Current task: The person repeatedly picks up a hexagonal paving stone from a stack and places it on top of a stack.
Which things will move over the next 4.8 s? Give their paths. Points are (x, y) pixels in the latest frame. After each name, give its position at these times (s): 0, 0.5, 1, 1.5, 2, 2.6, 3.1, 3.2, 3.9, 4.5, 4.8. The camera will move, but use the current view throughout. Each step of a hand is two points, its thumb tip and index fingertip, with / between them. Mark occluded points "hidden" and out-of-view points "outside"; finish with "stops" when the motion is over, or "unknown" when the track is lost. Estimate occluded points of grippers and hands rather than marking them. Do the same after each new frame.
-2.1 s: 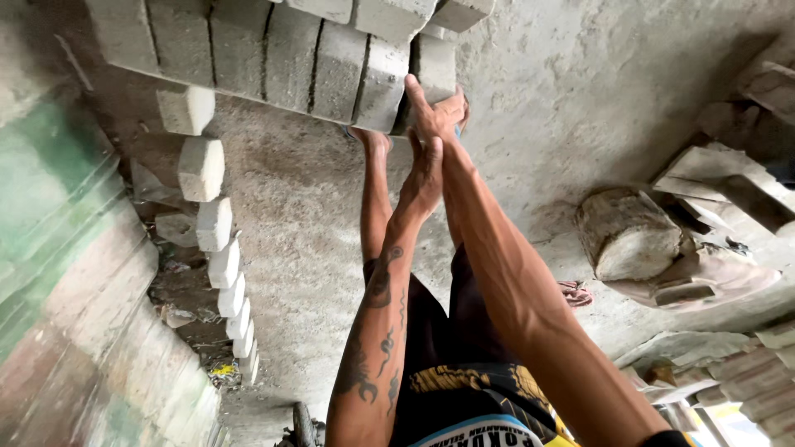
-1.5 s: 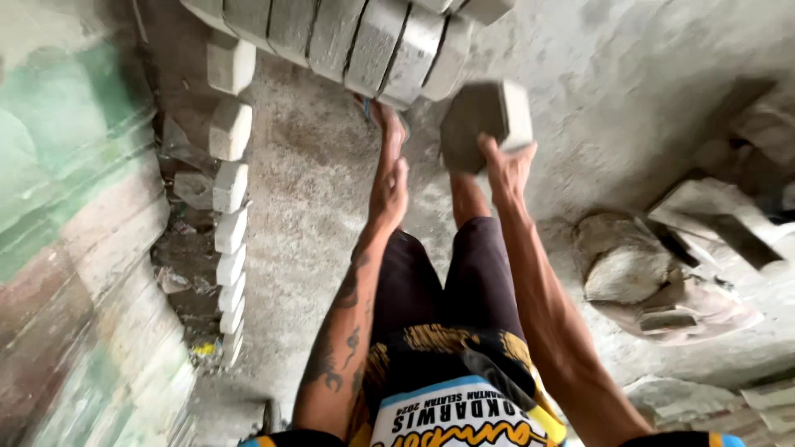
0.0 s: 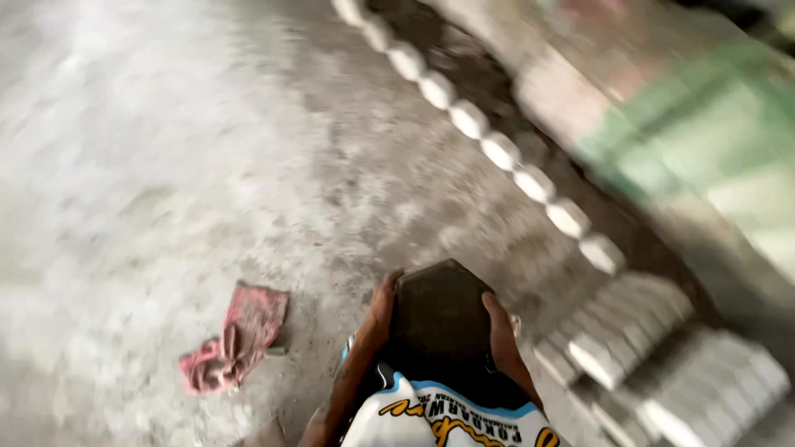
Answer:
dark gray hexagonal paving stone: (440, 313) (275, 294) (76, 231) outside outside outside outside outside outside outside outside
left hand: (395, 282)/(403, 269) (185, 303)/(223, 294) outside/(39, 258) outside outside outside outside outside outside outside outside
right hand: (490, 296)/(488, 292) (302, 244)/(314, 242) (71, 184)/(106, 192) outside outside outside outside outside outside outside outside

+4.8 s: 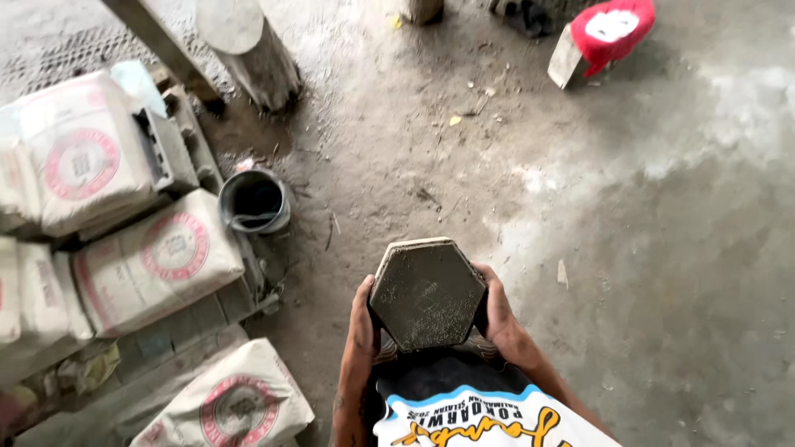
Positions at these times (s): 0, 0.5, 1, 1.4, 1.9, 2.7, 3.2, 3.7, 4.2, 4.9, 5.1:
dark gray hexagonal paving stone: (426, 294) (419, 95) outside outside outside outside outside outside outside outside outside
left hand: (364, 281)/(378, 285) (371, 86)/(380, 100) outside outside outside outside outside outside outside outside outside
right hand: (470, 265)/(455, 270) (456, 70)/(444, 82) outside outside outside outside outside outside outside outside outside

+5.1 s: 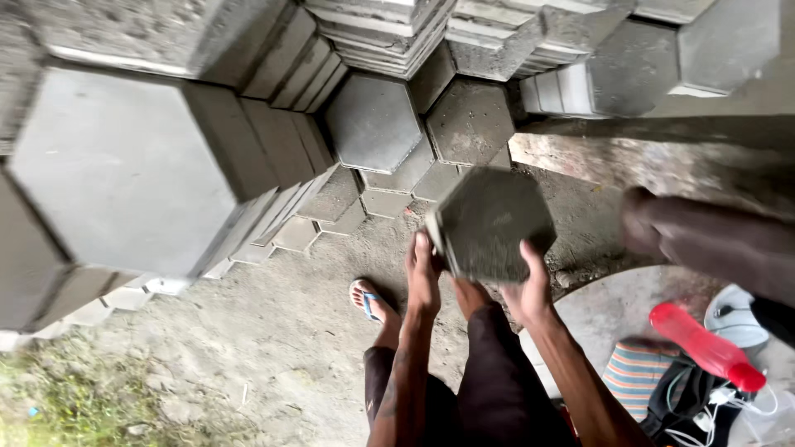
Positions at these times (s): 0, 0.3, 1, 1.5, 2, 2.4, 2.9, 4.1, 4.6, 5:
dark gray hexagonal paving stone: (492, 225) (481, 114) (461, 82) (465, 88) (465, 88) (465, 88) hidden hidden hidden hidden
left hand: (421, 234)/(429, 223) (454, 156)/(441, 155) (439, 118)/(454, 134) (438, 174)/(437, 180) (366, 410)/(369, 387) outside outside outside outside outside
right hand: (523, 233)/(510, 221) (509, 133)/(503, 133) (473, 85)/(490, 111) (460, 160)/(462, 178) (369, 353)/(375, 360) outside outside outside outside outside

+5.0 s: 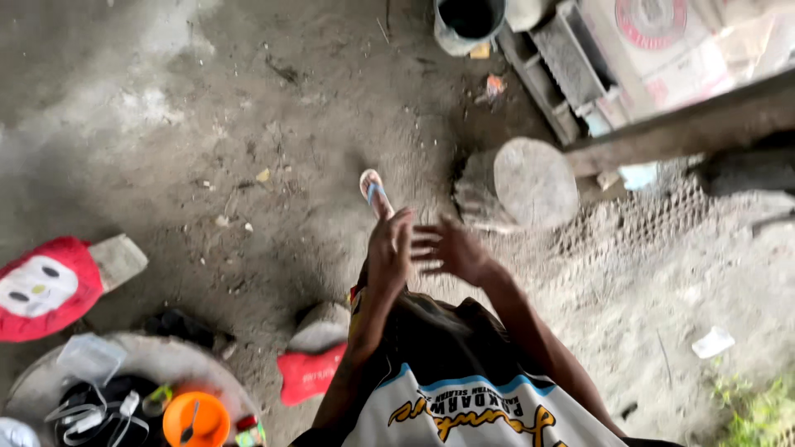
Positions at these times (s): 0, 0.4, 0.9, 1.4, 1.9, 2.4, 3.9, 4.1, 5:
left hand: (410, 223)/(415, 210) outside outside outside outside outside outside outside outside
right hand: (438, 212)/(417, 229) outside outside outside outside outside outside outside outside

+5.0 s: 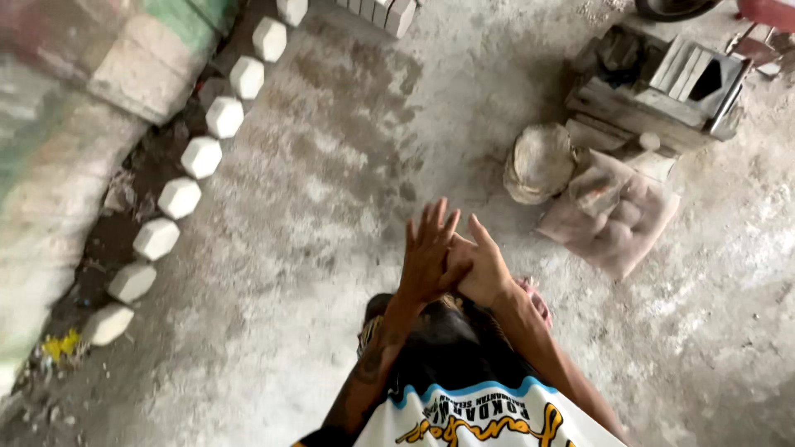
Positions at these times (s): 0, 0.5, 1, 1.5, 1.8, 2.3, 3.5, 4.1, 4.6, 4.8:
smooth gray hexagonal paving stone: hidden outside outside outside outside outside outside outside (364, 138) (333, 219)
left hand: (476, 262)/(458, 210) (404, 10)/(368, 17) outside outside outside outside/(367, 20) outside (400, 17)/(386, 8) (405, 161)/(382, 152) (377, 243)/(366, 244)
right hand: (477, 215)/(427, 221) outside outside outside outside outside outside outside/(321, 5) (312, 147)/(330, 155) (278, 236)/(297, 242)

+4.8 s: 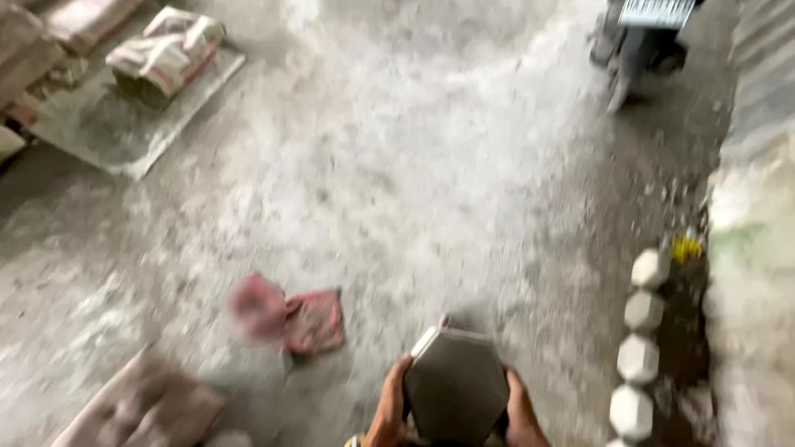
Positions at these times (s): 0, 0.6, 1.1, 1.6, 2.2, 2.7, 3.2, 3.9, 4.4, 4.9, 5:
smooth gray hexagonal paving stone: (455, 385) (418, 195) (353, 64) outside outside outside outside outside outside outside outside
left hand: (404, 360)/(417, 359) (376, 184)/(385, 198) (314, 45)/(330, 61) outside outside outside outside outside outside outside outside
right hand: (508, 362)/(488, 356) (448, 173)/(433, 184) (386, 57)/(377, 70) outside outside outside outside outside outside outside outside

